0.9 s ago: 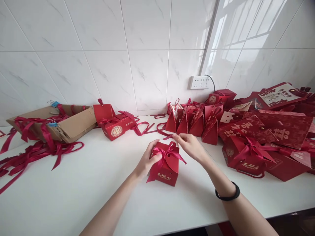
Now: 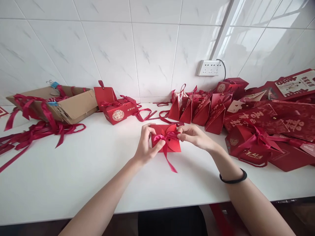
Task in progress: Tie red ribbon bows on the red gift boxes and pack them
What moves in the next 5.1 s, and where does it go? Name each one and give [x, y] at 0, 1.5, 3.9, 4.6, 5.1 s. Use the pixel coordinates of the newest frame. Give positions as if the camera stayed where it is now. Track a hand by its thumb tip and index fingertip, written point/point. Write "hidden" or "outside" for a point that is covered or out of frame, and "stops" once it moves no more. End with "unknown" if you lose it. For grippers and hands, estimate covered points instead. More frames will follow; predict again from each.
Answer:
red gift box with ribbon bow and gold script: [166, 138] [167, 139] [161, 137] stops
left hand: [163, 140]/[155, 137] [169, 142]/[163, 141] [160, 133]/[152, 131] [154, 128]/[152, 133] [153, 128]/[150, 132]
right hand: [176, 135]/[185, 139] [169, 135]/[176, 135] unknown

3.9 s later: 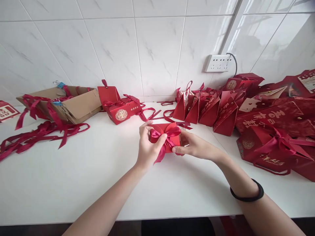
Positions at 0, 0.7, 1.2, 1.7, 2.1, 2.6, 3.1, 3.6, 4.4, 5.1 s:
red gift box with ribbon bow and gold script: [166, 138] [165, 137] [164, 137] [164, 137] [164, 135] [166, 137] [170, 136] [169, 136] [170, 149] [170, 153]
left hand: [164, 134]/[156, 131] [158, 128]/[156, 134] [157, 129]/[153, 133] [163, 133]/[154, 133] [163, 132]/[153, 131] [166, 136]/[155, 133] [160, 130]/[158, 137] [165, 134]/[157, 132] [159, 131]/[156, 140] [163, 138]/[152, 144]

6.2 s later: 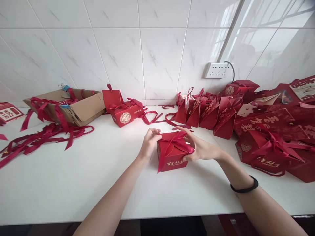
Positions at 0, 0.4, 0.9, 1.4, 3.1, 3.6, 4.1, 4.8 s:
red gift box with ribbon bow and gold script: [173, 152] [172, 148] [182, 123] [175, 137] [167, 138] [168, 139] [167, 139] [165, 138]
left hand: [161, 136]/[157, 134] [161, 133]/[157, 134] [150, 134]/[150, 132] [152, 132]/[151, 132] [169, 138]/[159, 126] unknown
right hand: [182, 160]/[174, 125] [180, 156]/[175, 125] [198, 119]/[184, 120] [191, 137]/[178, 127] [178, 142]/[182, 146] [178, 156]/[189, 163] [176, 134]/[183, 142] [171, 158]/[173, 120]

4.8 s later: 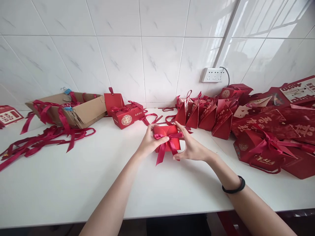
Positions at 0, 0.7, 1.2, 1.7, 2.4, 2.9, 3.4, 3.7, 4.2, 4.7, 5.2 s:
red gift box with ribbon bow and gold script: [166, 138] [166, 136] [168, 133] [168, 134] [168, 133] [172, 129] [171, 129] [171, 129] [171, 129] [173, 127] [171, 129]
left hand: [170, 138]/[159, 128] [169, 137]/[158, 124] [164, 132]/[162, 134] [171, 146]/[180, 147] [173, 146]/[179, 149] [168, 133]/[160, 119] [169, 136]/[160, 119] [170, 136]/[161, 120] [168, 134]/[160, 119] [169, 137]/[168, 138] [173, 144]/[177, 144]
right hand: [173, 157]/[174, 121] [172, 151]/[175, 120] [170, 146]/[179, 118] [170, 151]/[185, 119] [169, 152]/[185, 119] [172, 142]/[188, 117] [173, 143]/[187, 119] [173, 143]/[187, 118] [173, 144]/[187, 117] [173, 144]/[192, 117] [172, 148]/[190, 118]

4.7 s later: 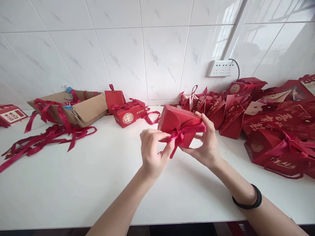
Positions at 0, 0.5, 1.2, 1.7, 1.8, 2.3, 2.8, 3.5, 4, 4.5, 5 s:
red gift box with ribbon bow and gold script: [178, 127] [175, 129] [173, 130] [170, 134] [172, 133] [171, 134] [173, 132] [172, 132] [314, 183] [232, 195] [116, 144]
left hand: [173, 137]/[173, 139] [178, 146]/[182, 147] [178, 143]/[179, 145] [173, 142]/[175, 143] [175, 144]/[178, 145] [159, 128]/[159, 129] [174, 145]/[183, 147] [155, 123]/[153, 123] [186, 145]/[185, 147] [179, 146]/[180, 147] [55, 146]/[64, 147]
right hand: [178, 145]/[200, 114] [177, 149]/[197, 116] [177, 149]/[195, 116] [175, 150]/[190, 119] [175, 150]/[192, 118] [173, 150]/[185, 116] [174, 153]/[191, 117] [175, 149]/[185, 116] [305, 223]/outside [240, 217]/[246, 170] [114, 150]/[129, 128]

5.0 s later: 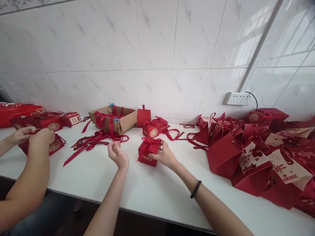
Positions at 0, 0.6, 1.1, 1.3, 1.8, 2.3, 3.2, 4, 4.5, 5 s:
red gift box with ribbon bow and gold script: [149, 151] [122, 148] stops
red gift box with ribbon bow and round gold emblem: [153, 129] [152, 131] [166, 157] [175, 165] [178, 167] [195, 173] [197, 168] [190, 161] [189, 157] [189, 155]
left hand: [119, 146]/[122, 147] [153, 170]/[156, 171] [139, 159]/[142, 161] [148, 146]/[150, 148] [175, 141]/[181, 147] [185, 152]/[186, 161] [189, 151]/[188, 158] [185, 149]/[181, 146] [188, 154]/[186, 146] [190, 156]/[183, 144]
right hand: [149, 156]/[158, 140] [146, 132]/[153, 125] [172, 161]/[171, 138] [191, 152]/[191, 139] [190, 170]/[187, 146] [194, 148]/[193, 153] [202, 149]/[203, 152] [200, 152]/[200, 156] [202, 154]/[204, 157] [202, 150]/[200, 152]

